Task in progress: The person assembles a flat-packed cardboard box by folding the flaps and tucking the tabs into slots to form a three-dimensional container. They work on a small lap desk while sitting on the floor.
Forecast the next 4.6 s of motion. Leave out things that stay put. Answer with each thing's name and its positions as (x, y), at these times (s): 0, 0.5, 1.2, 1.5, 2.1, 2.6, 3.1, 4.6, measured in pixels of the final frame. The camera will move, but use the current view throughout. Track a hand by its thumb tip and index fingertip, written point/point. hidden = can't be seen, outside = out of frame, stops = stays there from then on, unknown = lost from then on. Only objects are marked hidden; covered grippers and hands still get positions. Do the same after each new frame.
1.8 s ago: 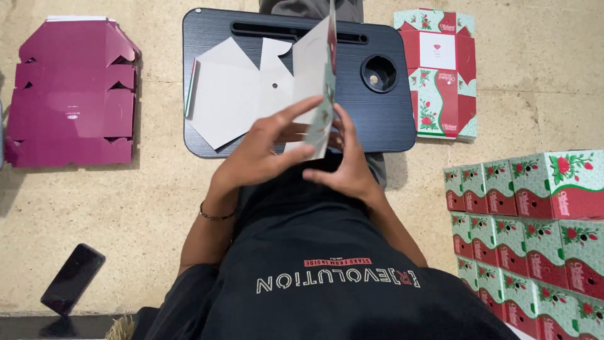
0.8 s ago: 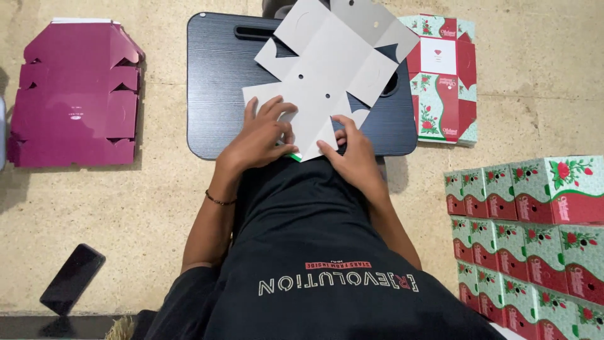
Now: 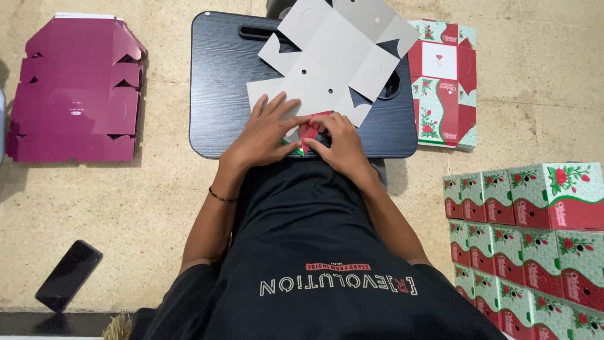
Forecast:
red and green floral cardboard box blank: (330, 64) (330, 62) (333, 62) (333, 63) (334, 63) (334, 65) (350, 95) (351, 94)
left hand: (301, 147)/(308, 115) (304, 137)/(308, 123) (299, 128)/(309, 117) (299, 126)/(310, 116) (302, 126)/(310, 116) (322, 133)/(308, 115) (321, 146)/(315, 107) (320, 140)/(325, 121)
right hand: (304, 141)/(310, 121) (315, 121)/(336, 100) (308, 136)/(332, 105) (301, 145)/(327, 108) (298, 145)/(321, 114) (359, 107)/(387, 88) (324, 131)/(325, 111) (334, 135)/(350, 116)

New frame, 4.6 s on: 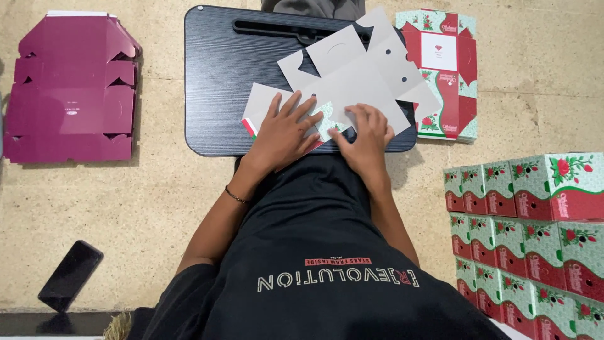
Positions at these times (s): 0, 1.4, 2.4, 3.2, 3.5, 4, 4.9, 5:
red and green floral cardboard box blank: (347, 89) (328, 94) (314, 89) stops
left hand: (317, 136)/(322, 116) (300, 147)/(302, 121) (308, 139)/(323, 115) (316, 137)/(322, 117) stops
right hand: (331, 130)/(346, 111) (374, 119)/(393, 103) (325, 118)/(345, 101) (331, 113)/(358, 88) (350, 106)/(375, 84) (355, 101)/(382, 81) (369, 95)/(401, 78) (365, 97)/(400, 78)

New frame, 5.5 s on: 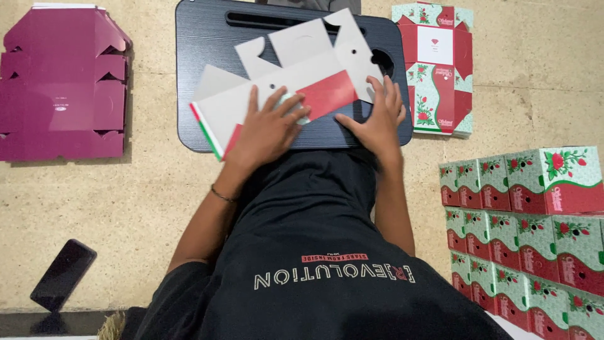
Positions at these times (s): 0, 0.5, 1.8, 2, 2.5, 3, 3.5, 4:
red and green floral cardboard box blank: (297, 82) (264, 89) (247, 92) stops
left hand: (300, 128)/(308, 112) (290, 114)/(282, 112) (326, 142)/(326, 108) stops
right hand: (335, 120)/(368, 78) (357, 107)/(357, 106) (333, 113)/(343, 90) (333, 115)/(342, 94) (387, 101)/(389, 91) (393, 86)/(371, 91) (385, 88)/(375, 100) (380, 91)/(375, 102)

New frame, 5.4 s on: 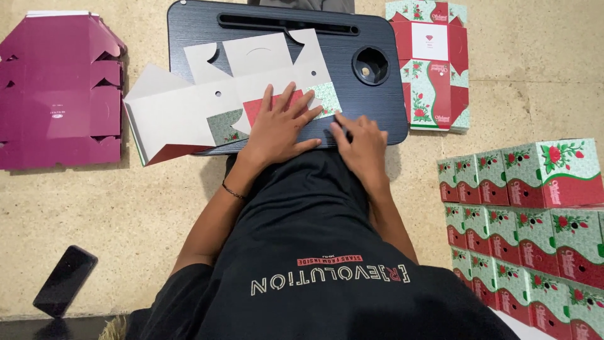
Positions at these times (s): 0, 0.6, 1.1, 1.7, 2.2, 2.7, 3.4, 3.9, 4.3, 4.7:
red and green floral cardboard box blank: (240, 94) (242, 93) (251, 90) (302, 44) (314, 55) stops
left hand: (321, 142)/(321, 110) (321, 143)/(319, 123) (321, 152)/(317, 141) (299, 112)/(303, 85) (288, 117)/(303, 90) (316, 129)/(310, 98) stops
right hand: (332, 125)/(336, 116) (334, 96)/(341, 82) (335, 75)/(345, 73) (334, 102)/(336, 91) (316, 135)/(313, 127) (322, 132)/(324, 119) (333, 142)/(323, 119) (332, 145)/(325, 120) (330, 156)/(322, 134) (326, 142)/(322, 127)

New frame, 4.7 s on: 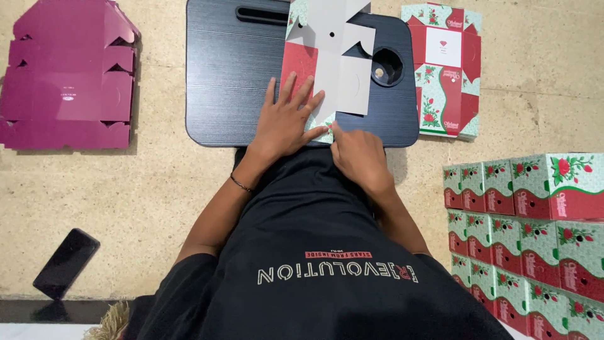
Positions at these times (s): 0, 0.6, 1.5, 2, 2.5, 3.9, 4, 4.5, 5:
red and green floral cardboard box blank: (327, 53) (330, 53) (323, 78) (320, 79) (320, 80) (321, 77) (322, 76) (308, 91) (296, 91)
left hand: (329, 128)/(322, 96) (326, 124)/(322, 99) (291, 136)/(302, 107) (298, 141)/(317, 101) (302, 125)/(314, 104) (314, 120)/(320, 96) (318, 129)/(320, 96) (277, 142)/(290, 123) (287, 134)/(305, 96)
right hand: (337, 141)/(333, 126) (335, 143)/(332, 135) (332, 120)/(329, 115) (312, 121)/(314, 112) (323, 116)/(337, 94) (333, 125)/(328, 112) (356, 97)/(368, 79) (342, 117)/(351, 91) (341, 99)/(337, 86)

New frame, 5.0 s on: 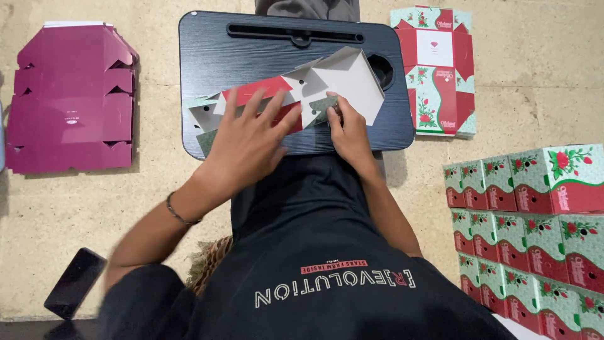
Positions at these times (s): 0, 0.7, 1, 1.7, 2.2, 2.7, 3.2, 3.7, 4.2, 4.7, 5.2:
red and green floral cardboard box blank: (288, 102) (290, 110) (291, 111) (289, 113) (289, 112) (288, 112) (288, 113) (287, 113) (289, 113) (281, 112) (272, 119)
left hand: (281, 144)/(295, 106) (310, 113)/(314, 98) (319, 123)/(318, 101) (313, 122)/(317, 101) (313, 123)/(317, 101) (314, 123)/(316, 102) (314, 123)/(316, 101) (312, 123)/(316, 101) (315, 122)/(316, 102) (313, 136)/(309, 103) (309, 137)/(303, 114)
right hand: (333, 106)/(328, 94) (327, 116)/(332, 93) (321, 123)/(323, 108) (318, 147)/(315, 143) (316, 145)/(318, 140) (318, 138)/(319, 133) (315, 138)/(321, 132) (309, 151)/(316, 136) (314, 144)/(334, 124) (357, 141)/(373, 110) (346, 116)/(352, 110)

